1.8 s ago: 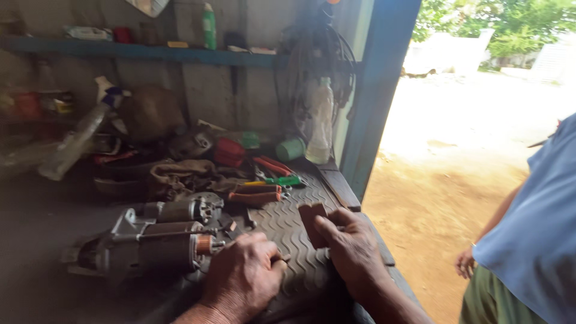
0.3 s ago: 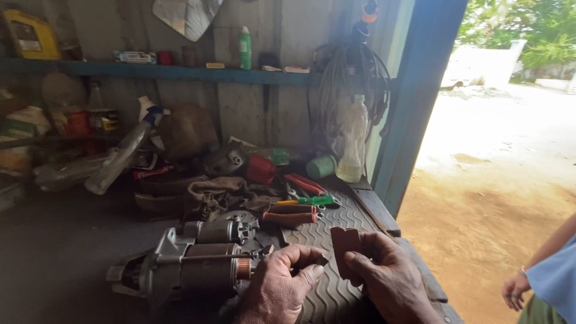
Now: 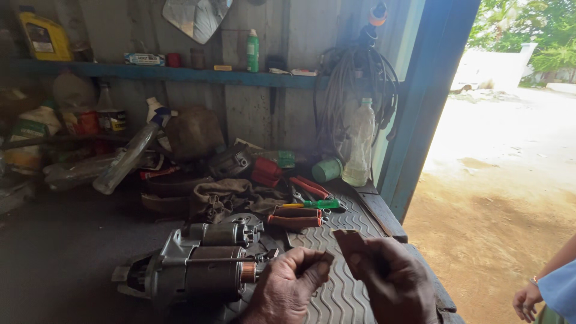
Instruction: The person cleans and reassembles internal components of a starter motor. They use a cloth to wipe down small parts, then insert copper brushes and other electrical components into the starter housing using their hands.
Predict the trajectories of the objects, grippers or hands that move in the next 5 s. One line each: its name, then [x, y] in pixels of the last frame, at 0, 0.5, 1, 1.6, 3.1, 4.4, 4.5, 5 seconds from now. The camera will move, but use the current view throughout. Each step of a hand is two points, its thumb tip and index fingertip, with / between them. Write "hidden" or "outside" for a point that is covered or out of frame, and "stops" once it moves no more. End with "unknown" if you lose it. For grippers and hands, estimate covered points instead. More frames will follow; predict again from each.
brown sandpaper piece: [351, 249] [327, 247] [326, 249] [369, 239] [333, 250] [329, 258] stops
left hand: [329, 266]/[331, 262] [319, 256]/[319, 254] [320, 264]/[318, 257] [326, 259]/[334, 262] [327, 262]/[321, 264] [316, 259]/[314, 256] [321, 269]/[319, 263] [321, 274]/[319, 270]
right hand: [352, 256]/[352, 247] [334, 270]/[331, 250] [334, 267]/[330, 247] [379, 243]/[371, 243] [335, 265]/[339, 256] [333, 276]/[333, 261] [334, 269]/[332, 256] [336, 274]/[332, 261]

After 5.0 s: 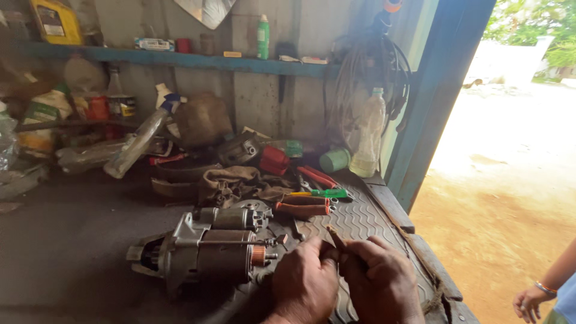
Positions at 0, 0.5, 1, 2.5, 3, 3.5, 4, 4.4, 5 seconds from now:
brown sandpaper piece: [337, 240] [336, 231] [334, 237] [374, 231] hidden hidden hidden hidden hidden
metal brush holder with copper brushes: [328, 251] [317, 245] [313, 250] [324, 250] [328, 252] [341, 267] [346, 258] [324, 245] [323, 212]
left hand: [328, 256]/[326, 253] [327, 247]/[323, 246] [320, 252]/[317, 254] [320, 241]/[329, 238] [329, 239]/[336, 243] [349, 241]/[356, 242] [346, 242]/[355, 240] [320, 239]/[330, 228] [275, 240]/[269, 234]
right hand: [344, 257]/[340, 244] [335, 250]/[339, 244] [335, 254]/[337, 242] [378, 234]/[374, 234] [341, 245]/[339, 230] [360, 241]/[354, 239] [365, 237]/[350, 233] [334, 253]/[332, 227] [331, 221]/[346, 197]

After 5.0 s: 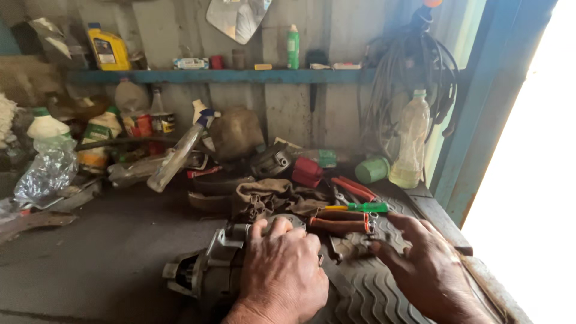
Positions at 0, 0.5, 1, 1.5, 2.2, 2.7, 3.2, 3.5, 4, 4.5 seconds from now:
brown sandpaper piece: hidden [417, 273] [432, 245] [381, 266] [346, 244] [338, 242] [343, 241] [338, 240] [334, 241] [339, 241]
left hand: [317, 265]/[310, 257] [313, 266]/[314, 258] [318, 261]/[316, 258] [319, 261]/[313, 268] [319, 255]/[312, 258] [321, 253]/[313, 253] [316, 254]/[312, 257] [316, 252]/[310, 258] [315, 252]/[312, 255] [315, 257]/[314, 264]
right hand: [376, 243]/[392, 215] [413, 291]/[419, 274] [439, 239]/[439, 239] [382, 264]/[380, 252] [351, 241]/[347, 240] [334, 244]/[329, 244] [335, 241]/[332, 242] [331, 237]/[327, 242] stops

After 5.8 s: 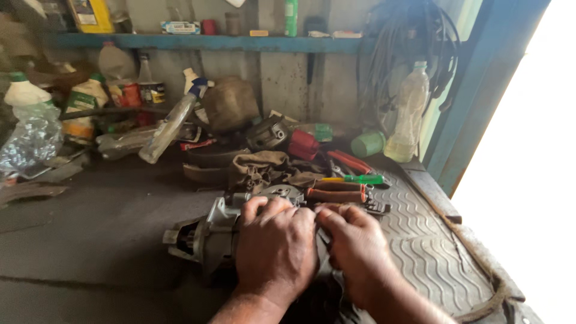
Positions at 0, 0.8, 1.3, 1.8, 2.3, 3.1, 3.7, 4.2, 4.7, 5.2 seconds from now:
left hand: [309, 219]/[306, 227] [312, 220]/[307, 228] [311, 217]/[305, 227] [310, 217]/[305, 228] [310, 219]/[306, 227] [298, 224]/[302, 229] [306, 223]/[304, 225] [303, 223]/[302, 224] [305, 225]/[304, 230] [305, 235]/[303, 233]
right hand: [321, 210]/[317, 220] [323, 210]/[317, 218] [325, 209]/[319, 217] [322, 211]/[317, 218] [321, 211]/[317, 219] [332, 213]/[326, 202] [331, 218]/[321, 208] [327, 223]/[327, 213] [330, 220]/[327, 209] [338, 218]/[329, 209]

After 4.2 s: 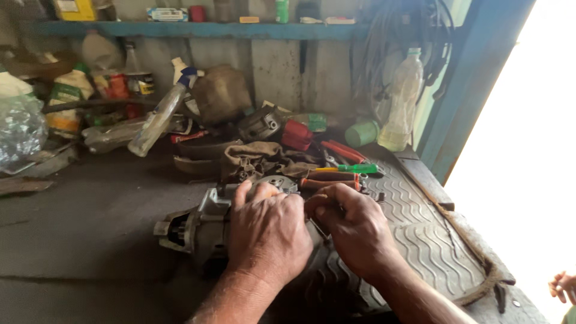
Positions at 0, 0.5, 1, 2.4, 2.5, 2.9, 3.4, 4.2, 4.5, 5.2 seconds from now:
brown sandpaper piece: [317, 205] [328, 210] [333, 204] [319, 229] [319, 231] [331, 219] [321, 216] [323, 218] [319, 222] [326, 219]
left hand: [296, 213]/[295, 214] [298, 215]/[297, 220] [298, 224]/[296, 223] [306, 219]/[301, 216] [304, 222]/[301, 218] [308, 220]/[302, 216] [307, 218]/[297, 220] [307, 223]/[300, 218] [304, 213]/[302, 212] [301, 213]/[295, 226]
right hand: [320, 213]/[320, 202] [323, 209]/[320, 199] [331, 207]/[322, 199] [309, 217]/[310, 231] [309, 218]/[309, 233] [333, 208]/[323, 208] [316, 204]/[320, 198] [318, 202]/[314, 194] [316, 205]/[318, 199] [328, 202]/[325, 190]

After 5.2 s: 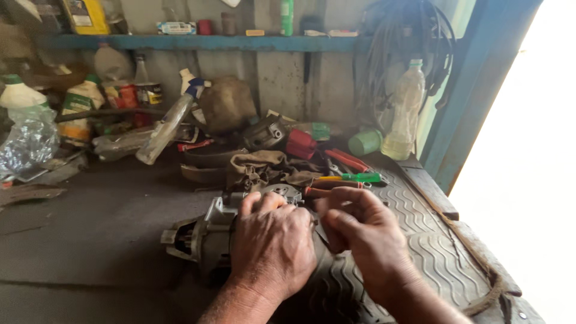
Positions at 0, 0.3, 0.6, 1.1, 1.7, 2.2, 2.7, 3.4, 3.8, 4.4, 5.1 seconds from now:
left hand: [306, 221]/[300, 234] [307, 224]/[302, 234] [308, 222]/[305, 229] [310, 231]/[309, 225] [308, 224]/[299, 230] [307, 222]/[298, 228] [302, 221]/[297, 228] [303, 222]/[301, 223] [304, 230]/[303, 225] [308, 225]/[304, 213] [307, 228]/[297, 225]
right hand: [333, 210]/[330, 198] [331, 211]/[330, 200] [328, 212]/[329, 204] [336, 210]/[336, 201] [333, 206]/[331, 195] [324, 216]/[325, 209] [325, 207]/[327, 199] [325, 206]/[325, 198] [338, 209]/[341, 196] [319, 225]/[316, 217] [334, 210]/[325, 203]

